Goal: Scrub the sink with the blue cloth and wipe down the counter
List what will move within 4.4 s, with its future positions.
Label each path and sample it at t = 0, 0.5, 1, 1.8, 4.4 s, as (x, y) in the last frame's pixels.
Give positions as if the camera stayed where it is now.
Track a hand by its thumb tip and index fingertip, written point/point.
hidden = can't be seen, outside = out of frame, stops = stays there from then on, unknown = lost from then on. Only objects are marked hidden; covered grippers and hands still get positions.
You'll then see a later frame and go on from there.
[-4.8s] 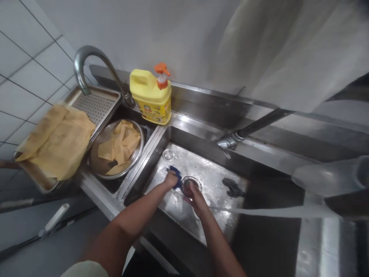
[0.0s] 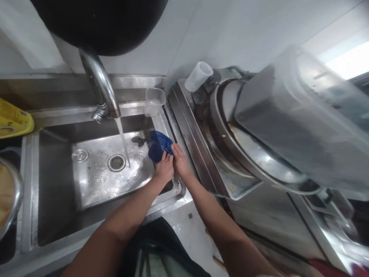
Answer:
blue cloth: (160, 145) (163, 161) (168, 192) (50, 253) (37, 175)
left hand: (172, 162)/(175, 156) (177, 177)/(177, 174) (176, 222)/(177, 214) outside/(60, 272) outside
right hand: (173, 155)/(172, 145) (176, 171)/(172, 159) (176, 217)/(174, 199) outside/(50, 257) (38, 180)/(19, 174)

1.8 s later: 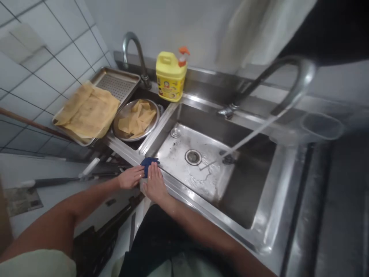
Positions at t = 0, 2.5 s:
blue cloth: (149, 164) (168, 124)
left hand: (138, 180)/(145, 177) (152, 120)/(152, 120)
right hand: (143, 182)/(149, 166) (167, 127)/(164, 119)

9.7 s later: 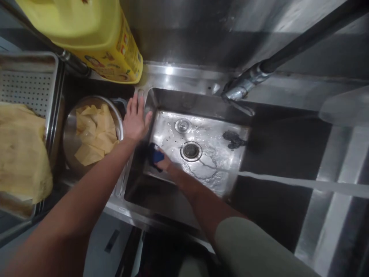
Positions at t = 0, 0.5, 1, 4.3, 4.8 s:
blue cloth: hidden (152, 164) (207, 164) (179, 143) (206, 107)

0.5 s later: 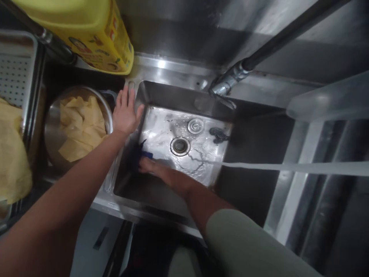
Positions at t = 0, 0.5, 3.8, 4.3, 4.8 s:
blue cloth: (143, 158) (195, 157) (170, 136) (196, 100) (189, 107)
right hand: (138, 168)/(144, 164) (188, 164)/(192, 163) (183, 132)/(176, 128) (217, 98)/(205, 99) (181, 102)/(174, 106)

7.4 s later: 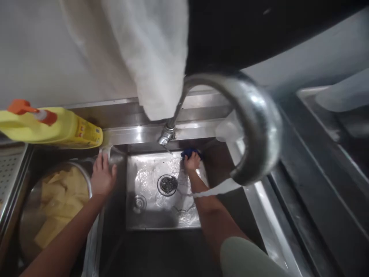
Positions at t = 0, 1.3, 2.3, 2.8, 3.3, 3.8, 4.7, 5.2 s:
blue cloth: (190, 155) (186, 185) (136, 179) (136, 178) (146, 187) (146, 187) (152, 183) (153, 187)
round metal drain cover: (139, 204) (139, 204) (139, 204) (139, 204) (141, 164) (136, 167) (115, 147) (135, 175)
right hand: (184, 156)/(190, 153) (185, 187)/(190, 180) (143, 187)/(145, 177) (146, 185)/(144, 177) (143, 164)/(151, 160) (135, 171)/(140, 160) (144, 189)/(145, 176) (138, 181)/(140, 167)

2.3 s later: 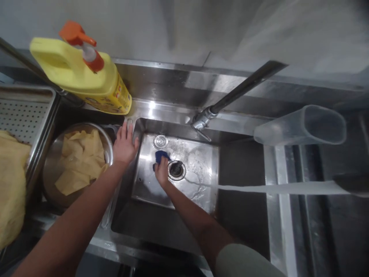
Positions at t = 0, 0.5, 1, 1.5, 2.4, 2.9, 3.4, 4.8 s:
blue cloth: (161, 158) (159, 157) (170, 168) (170, 168) (170, 165) (169, 169) stops
round metal drain cover: (161, 142) (161, 142) (159, 144) (153, 146) (145, 120) (157, 153) (156, 146) (146, 116)
right hand: (157, 166)/(160, 158) (160, 165)/(158, 158) (162, 145)/(169, 143) (152, 150)/(158, 141) (160, 169)/(162, 157) (154, 160)/(158, 147) (148, 147)/(158, 135) (251, 133)/(273, 124)

